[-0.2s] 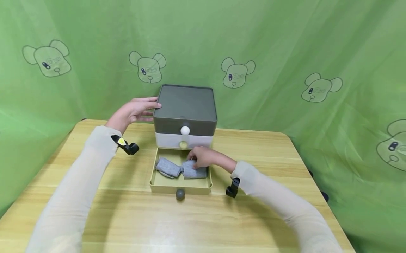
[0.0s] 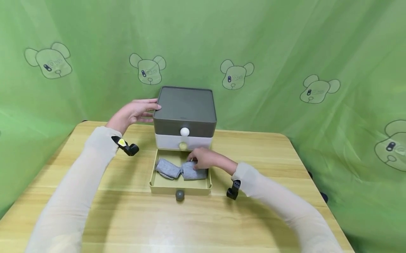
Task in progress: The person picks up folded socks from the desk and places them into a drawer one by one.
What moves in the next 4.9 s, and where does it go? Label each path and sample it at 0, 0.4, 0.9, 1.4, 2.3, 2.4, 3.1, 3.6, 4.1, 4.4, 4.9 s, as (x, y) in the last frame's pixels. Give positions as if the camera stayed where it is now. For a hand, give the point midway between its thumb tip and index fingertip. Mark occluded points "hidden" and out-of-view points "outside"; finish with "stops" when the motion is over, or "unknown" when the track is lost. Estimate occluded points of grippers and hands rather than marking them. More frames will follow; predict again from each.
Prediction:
folded gray sock: (194, 171) (194, 170) (194, 170) (194, 170) (194, 170) (194, 170) (194, 162) (195, 157) hidden hidden hidden
yellow drawer with gray knob: (181, 178) (181, 178) (181, 178) (181, 178) (181, 178) (180, 177) (180, 170) (181, 164) (182, 160) (182, 156) (183, 154)
right hand: (201, 164) (202, 162) (197, 162) (197, 198) (190, 200) (190, 199) (189, 187) (190, 177) (191, 169) (191, 164) (192, 161)

